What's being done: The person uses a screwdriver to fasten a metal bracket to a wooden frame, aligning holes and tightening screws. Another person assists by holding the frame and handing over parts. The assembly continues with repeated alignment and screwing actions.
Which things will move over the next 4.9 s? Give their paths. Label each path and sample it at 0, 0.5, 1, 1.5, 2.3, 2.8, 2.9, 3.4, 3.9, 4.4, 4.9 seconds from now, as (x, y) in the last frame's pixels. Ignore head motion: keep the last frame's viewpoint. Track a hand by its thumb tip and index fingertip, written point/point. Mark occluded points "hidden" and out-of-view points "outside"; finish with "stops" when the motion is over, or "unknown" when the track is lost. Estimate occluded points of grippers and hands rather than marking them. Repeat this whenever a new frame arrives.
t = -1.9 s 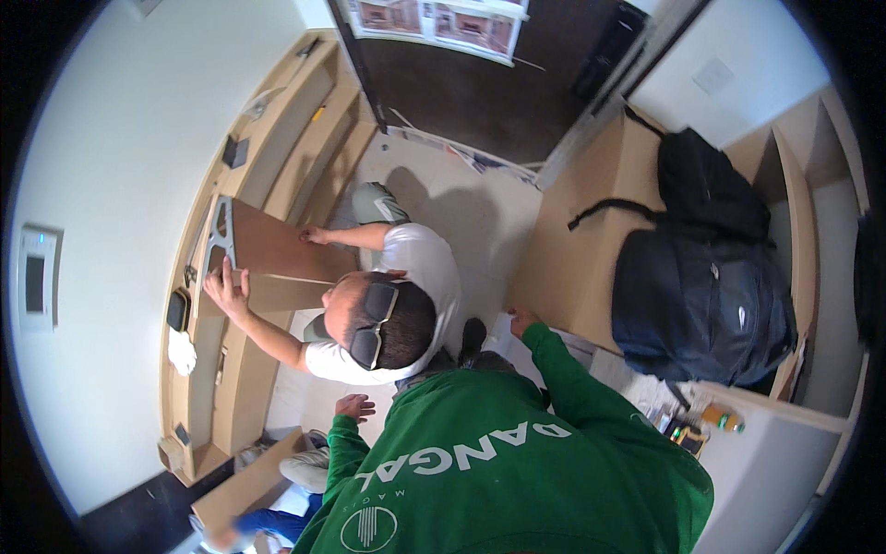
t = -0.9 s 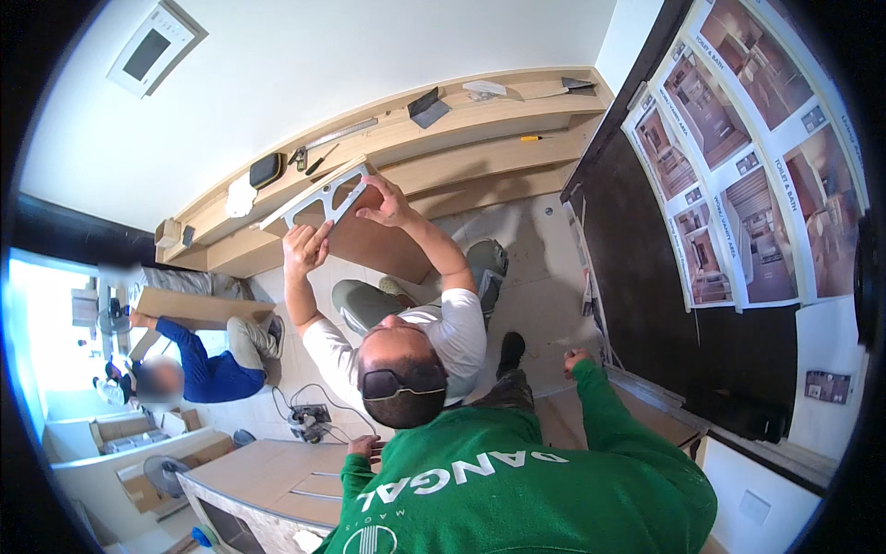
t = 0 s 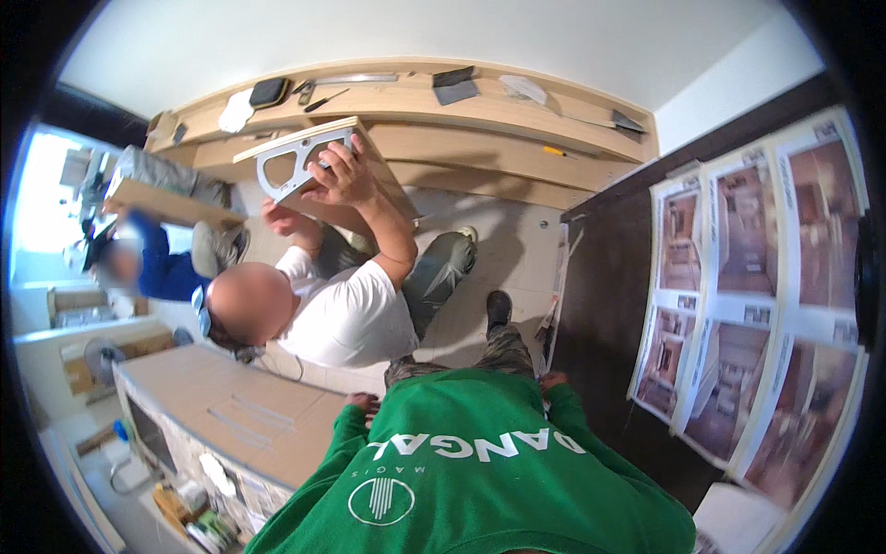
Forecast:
black-handled screwdriver: (321, 102) (321, 102) (321, 102) (316, 108) (409, 148) (508, 140) (519, 115) (555, 73) (549, 65) (553, 79) (547, 91)
left hand: (375, 398)/(380, 398) (402, 360)/(406, 361) (413, 382)/(419, 379) (515, 372)/(519, 371) (497, 348)/(502, 346) (439, 156)/(439, 144) (474, 101)/(475, 73) outside (726, 21)/outside (442, 132)/(411, 76) (444, 293)/(434, 291)
right hand: (542, 371)/(542, 370) (579, 283)/(576, 284) (478, 176)/(480, 180) (333, 118)/(324, 108) (412, 162)/(412, 156) (507, 162)/(509, 152) (513, 136)/(522, 123) (548, 82)/(559, 85) (542, 73)/(551, 76) (544, 92)/(551, 86) (538, 112)/(545, 93)

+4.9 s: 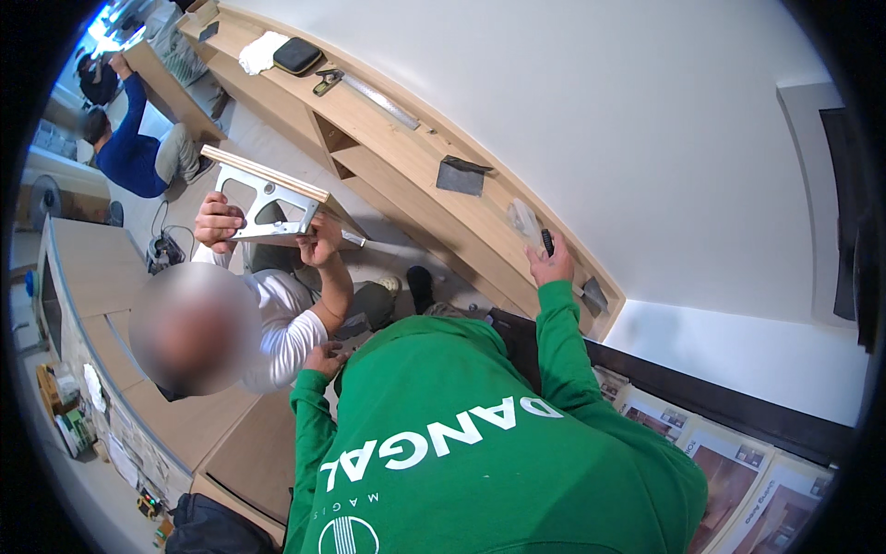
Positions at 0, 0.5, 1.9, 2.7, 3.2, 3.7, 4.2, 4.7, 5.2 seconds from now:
black-handled screwdriver: (547, 244) (540, 247) (445, 149) (351, 211) (332, 266) (313, 274) (286, 278) (283, 279) (270, 260)
small metal screw: hidden hidden hidden (332, 238) (319, 268) (300, 272) (280, 272) (275, 272) (271, 248)
left hand: (345, 355)/(338, 344) (322, 368)/(324, 367) (374, 387)/(376, 387) (318, 261)/(335, 253) (312, 272)/(325, 267) (292, 281)/(304, 271) (275, 286)/(280, 274) (269, 285)/(274, 273) (266, 256)/(275, 248)
right hand: (527, 249)/(546, 234) (520, 248)/(539, 237) (449, 147)/(453, 150) (336, 224)/(334, 222) (324, 267)/(318, 260) (322, 221)/(315, 241) (315, 261)/(300, 250) (312, 271)/(295, 258) (298, 252)/(278, 239)

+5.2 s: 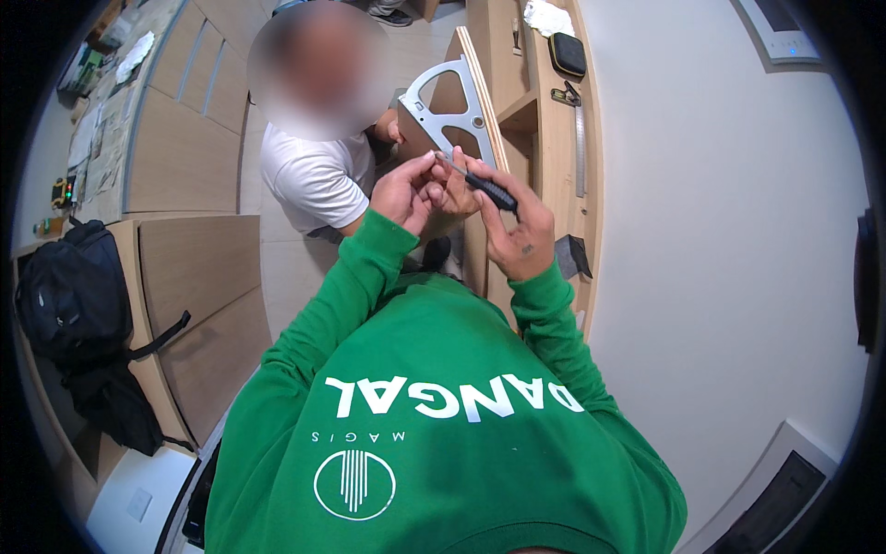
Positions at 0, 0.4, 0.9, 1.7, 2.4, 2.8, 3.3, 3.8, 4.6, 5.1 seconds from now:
black-handled screwdriver: (482, 184) (469, 128) (464, 119) (463, 118) (472, 116) (487, 139) (489, 146) (493, 135) (520, 156) (521, 161)
small metal screw: (436, 154) (435, 121) (434, 122) (425, 119) (422, 113) (418, 113) (387, 109) (431, 106) (436, 107) (438, 110)
left hand: (425, 153)/(439, 157) (425, 117)/(435, 119) (424, 119)/(435, 122) (424, 128)/(424, 117) (418, 116)/(417, 109) (412, 116)/(409, 113) (386, 115)/(385, 113) (427, 110)/(425, 105) stops
right hand: (482, 195)/(483, 171) (467, 137)/(469, 117) (462, 125)/(464, 110) (460, 120)/(462, 109) (472, 121)/(473, 110) (487, 142)/(486, 131) (491, 151)/(492, 139) (496, 143)/(495, 131) (521, 164)/(522, 151) (523, 168)/(523, 157)

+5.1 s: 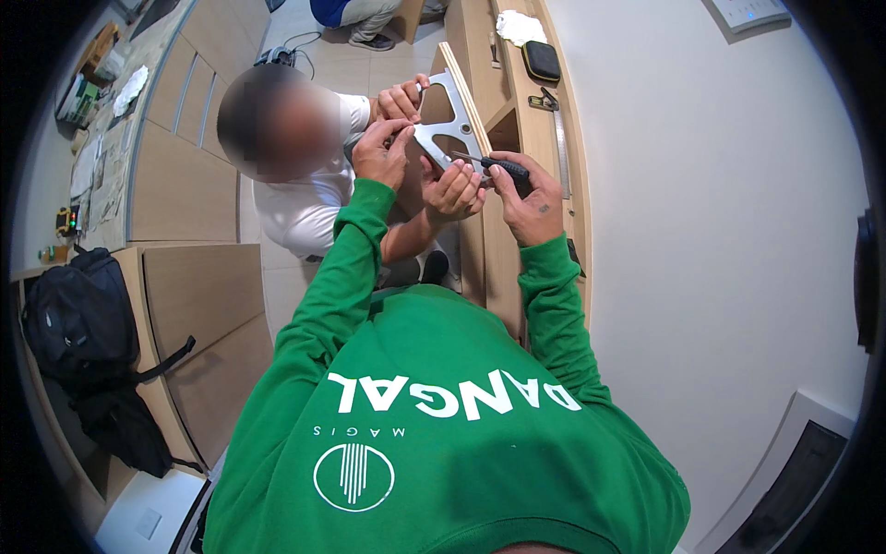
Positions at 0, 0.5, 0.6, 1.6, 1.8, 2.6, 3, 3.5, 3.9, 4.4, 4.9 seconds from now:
black-handled screwdriver: (493, 165) (490, 172) (490, 172) (480, 161) (477, 157) (438, 113) (436, 114) (419, 104) (419, 99) (412, 99) (412, 102)
right hand: (495, 171)/(495, 161) (493, 177)/(491, 165) (492, 178)/(491, 166) (484, 167)/(483, 154) (480, 160)/(479, 148) (428, 118)/(437, 105) (425, 117)/(435, 108) (404, 112)/(426, 95) (411, 106)/(409, 84) (394, 110)/(410, 92) (398, 110)/(409, 93)

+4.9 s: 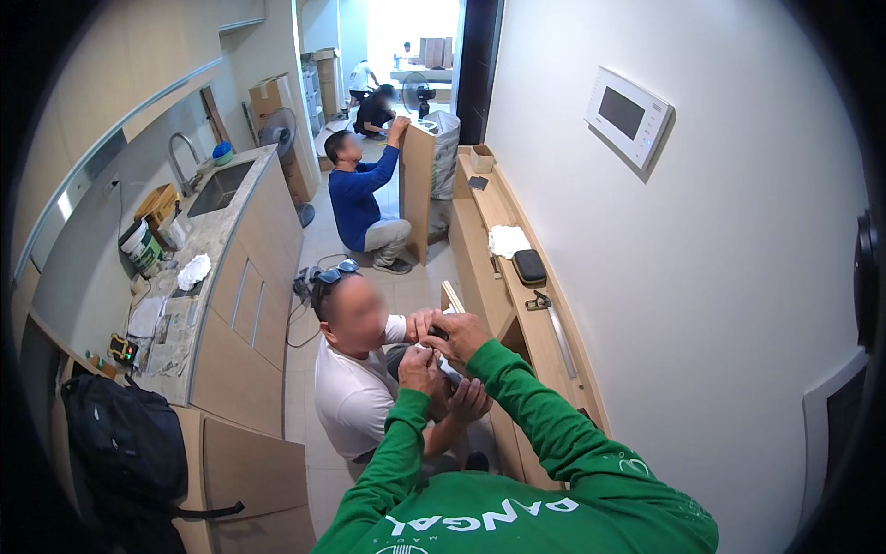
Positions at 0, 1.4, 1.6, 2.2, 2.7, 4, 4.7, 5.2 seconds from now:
black-handled screwdriver: (438, 334) (431, 337) (432, 330) (435, 329) (428, 334) (458, 341) stops
wooden frame with metal bracket: (450, 367) (450, 367) (450, 367) (450, 367) (450, 367) (418, 364) stops
left hand: (433, 356)/(432, 354) (430, 353)/(428, 355) (426, 345)/(430, 342) (430, 343)/(435, 339) (430, 345)/(428, 343) (469, 360)/(427, 341) stops
right hand: (428, 341)/(434, 327) (421, 336)/(426, 323) (414, 331)/(427, 317) (425, 333)/(431, 319) (426, 343)/(425, 329) (456, 347)/(466, 343) (452, 346)/(467, 345) (458, 343)/(467, 338)

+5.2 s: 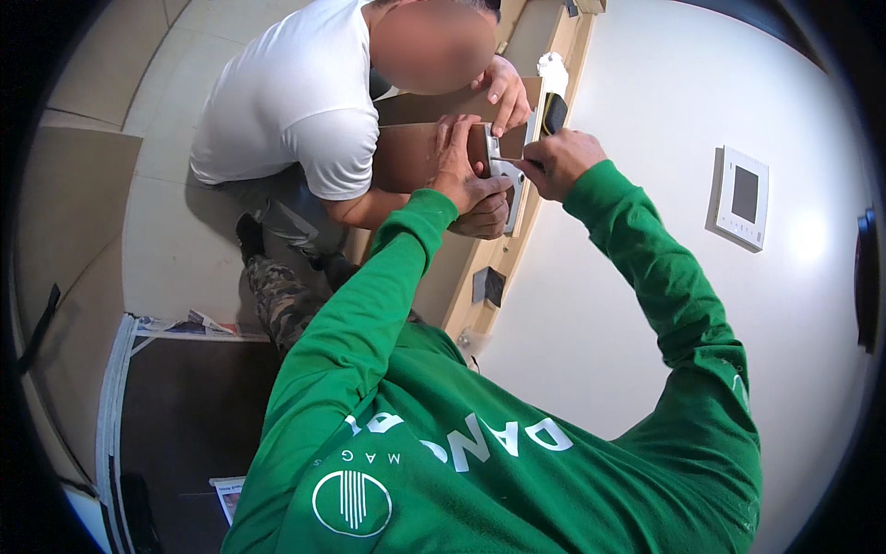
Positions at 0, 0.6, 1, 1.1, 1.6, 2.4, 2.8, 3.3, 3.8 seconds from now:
black-handled screwdriver: (526, 162) (524, 161) (533, 170) (531, 167) (522, 172) (558, 179) (504, 259) (493, 227) (501, 229)
wooden frame with metal bracket: (498, 166) (495, 165) (494, 164) (495, 165) (494, 167) (504, 176) (495, 177) (471, 162) (498, 168)
left hand: (503, 180)/(478, 120) (500, 182)/(477, 122) (498, 184)/(477, 124) (499, 183)/(476, 124) (497, 181)/(474, 123) (489, 178)/(464, 115) (454, 132)/(442, 105) (437, 121)/(423, 99) (448, 132)/(430, 106)
right hand: (526, 164)/(535, 165) (528, 172)/(540, 162) (522, 175)/(529, 170) (534, 173)/(530, 159) (517, 174)/(526, 184) (556, 191)/(548, 198) (501, 257)/(503, 255) (498, 234)/(494, 233) (506, 236)/(506, 236)

